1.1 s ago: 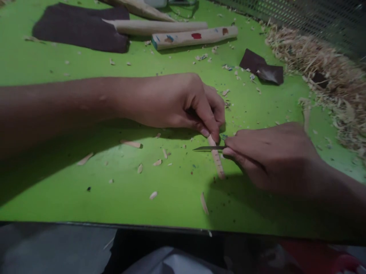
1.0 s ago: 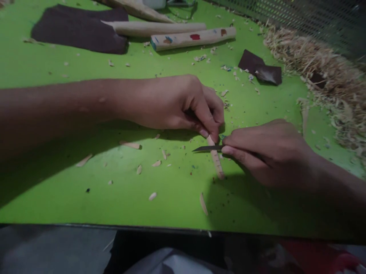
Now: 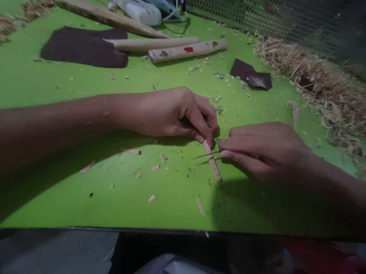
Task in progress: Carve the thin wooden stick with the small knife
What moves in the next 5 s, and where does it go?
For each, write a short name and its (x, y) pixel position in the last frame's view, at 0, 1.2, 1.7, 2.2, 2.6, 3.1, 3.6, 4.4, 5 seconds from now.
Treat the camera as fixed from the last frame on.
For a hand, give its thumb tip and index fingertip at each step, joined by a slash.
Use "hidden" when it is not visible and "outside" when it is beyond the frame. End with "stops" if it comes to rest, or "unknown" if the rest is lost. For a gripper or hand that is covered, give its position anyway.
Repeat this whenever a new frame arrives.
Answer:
small metal carving knife: (215, 153) (215, 157) (219, 158) (218, 155) (217, 153) (231, 136) (225, 155) (256, 106) (222, 155)
thin notched wooden stick: (212, 161) (211, 161) (212, 161) (212, 160) (212, 162) (213, 161) (214, 163) (222, 158) (218, 159)
left hand: (205, 136)/(215, 148) (208, 137)/(215, 147) (206, 136)/(215, 148) (205, 140)/(216, 149) (207, 140)/(216, 150) (209, 141)/(216, 150) (210, 144)/(216, 150) (215, 141)/(221, 149) (215, 140)/(218, 150)
right hand: (220, 149)/(218, 155) (228, 156)/(222, 165) (235, 150)/(225, 158) (239, 152)/(229, 162) (244, 151)/(229, 157) (235, 142)/(226, 145) (232, 154)/(226, 160) (257, 117)/(245, 119) (229, 150)/(224, 157)

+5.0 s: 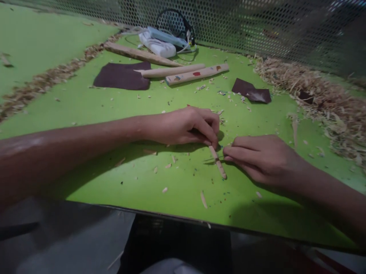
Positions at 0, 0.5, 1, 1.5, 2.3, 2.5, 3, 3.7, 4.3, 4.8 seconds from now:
small metal carving knife: (222, 159) (218, 160) (217, 161) (221, 157) (224, 150) (220, 154) (218, 159) stops
right hand: (228, 155)/(225, 161) (226, 158)/(223, 159) (235, 158)/(227, 165) (234, 153)/(230, 163) (230, 150)/(228, 159) (230, 154)/(220, 158) (227, 156)/(223, 161) (225, 156)/(230, 165) (225, 154)/(238, 168) (224, 153)/(238, 166)

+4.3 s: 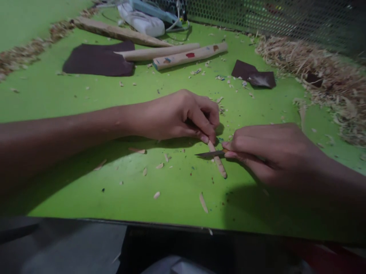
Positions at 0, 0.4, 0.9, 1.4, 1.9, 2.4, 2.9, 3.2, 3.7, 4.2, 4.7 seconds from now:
small metal carving knife: (218, 153) (217, 153) (215, 153) (233, 146) (217, 143) (218, 146) stops
left hand: (217, 143)/(221, 149) (218, 143)/(219, 148) (216, 140)/(218, 147) (207, 135)/(218, 143) (207, 135)/(218, 143) (206, 136)/(218, 143) (208, 135)/(218, 141) (209, 136)/(218, 143) (206, 137)/(219, 141) (208, 135)/(217, 140) (209, 135)/(215, 141)
right hand: (228, 147)/(243, 163) (227, 147)/(243, 161) (225, 147)/(225, 157) (234, 145)/(235, 148) (224, 141)/(222, 148) (221, 144)/(226, 150) (225, 145)/(228, 152) (226, 143)/(232, 155) (223, 145)/(229, 155) (228, 145)/(238, 158) (227, 146)/(231, 157)

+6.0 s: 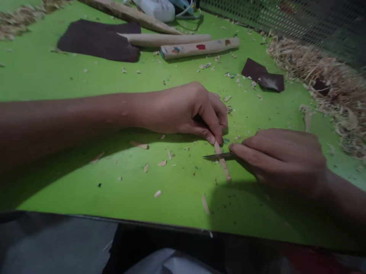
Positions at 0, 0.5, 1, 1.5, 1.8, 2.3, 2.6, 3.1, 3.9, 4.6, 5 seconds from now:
small metal carving knife: (226, 155) (227, 156) (226, 155) (223, 155) (229, 144) (224, 149) (222, 149) (223, 152) (227, 155) (276, 121) (261, 119)
thin notched wooden stick: (223, 162) (222, 161) (222, 160) (222, 161) (223, 162) (222, 161) (222, 162) (222, 162) (223, 163) (220, 161) (212, 166)
left hand: (217, 139)/(223, 147) (216, 140)/(224, 145) (220, 138)/(225, 146) (218, 139)/(224, 144) (218, 139)/(223, 144) (217, 138)/(224, 145) (217, 142)/(222, 147) (213, 137)/(224, 144) (219, 144)/(224, 150) (217, 147)/(223, 151) (210, 147)/(217, 154)
right hand: (238, 148)/(232, 154) (239, 147)/(232, 154) (250, 147)/(230, 157) (239, 150)/(228, 156) (243, 140)/(235, 148) (233, 147)/(234, 154) (237, 147)/(235, 156) (229, 153)/(231, 160) (240, 150)/(231, 153) (277, 124)/(262, 118) (272, 121)/(257, 125)

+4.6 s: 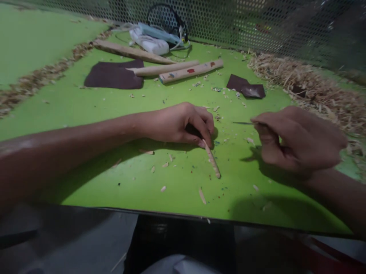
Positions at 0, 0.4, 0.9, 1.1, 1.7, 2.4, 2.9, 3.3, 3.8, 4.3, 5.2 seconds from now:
small metal carving knife: (250, 123) (238, 123) (224, 141) (225, 145) (212, 153) (209, 155) stops
thin notched wooden stick: (212, 159) (205, 164) (205, 162) (209, 162) (210, 161) (209, 164) stops
left hand: (208, 148)/(213, 151) (202, 149)/(207, 154) (200, 150)/(208, 153) (205, 152)/(210, 154) (207, 151)/(212, 152) (205, 147)/(206, 152) (204, 147)/(205, 153) (203, 146)/(203, 152) (206, 147)/(205, 152) (202, 148)/(207, 152) (202, 144)/(204, 149)
right hand: (252, 126)/(239, 122) (246, 124)/(235, 128) (233, 140)/(223, 146) (232, 145)/(221, 149) (223, 151)/(214, 152) (219, 153)/(218, 156) (221, 152)/(222, 160) (224, 154)/(218, 159) (221, 155)/(216, 158) (223, 153)/(224, 162) (218, 153)/(220, 160)

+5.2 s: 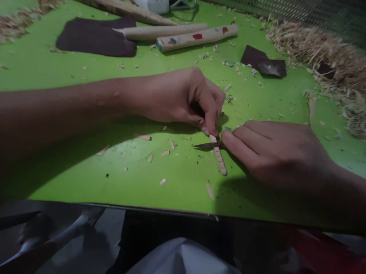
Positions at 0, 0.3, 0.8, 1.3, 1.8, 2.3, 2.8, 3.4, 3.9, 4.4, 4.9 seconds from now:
small metal carving knife: (217, 144) (222, 143) (218, 144) (225, 144) (221, 137) (220, 137) (219, 137) (216, 139) (223, 131) (218, 139) (220, 148)
right hand: (233, 141)/(230, 149) (240, 142)/(235, 148) (232, 140)/(234, 151) (239, 137)/(235, 147) (230, 135)/(224, 141) (230, 134)/(231, 146) (231, 136)/(240, 152) (225, 139)/(231, 149) (233, 131)/(230, 142) (232, 137)/(232, 146) (228, 141)/(234, 154)

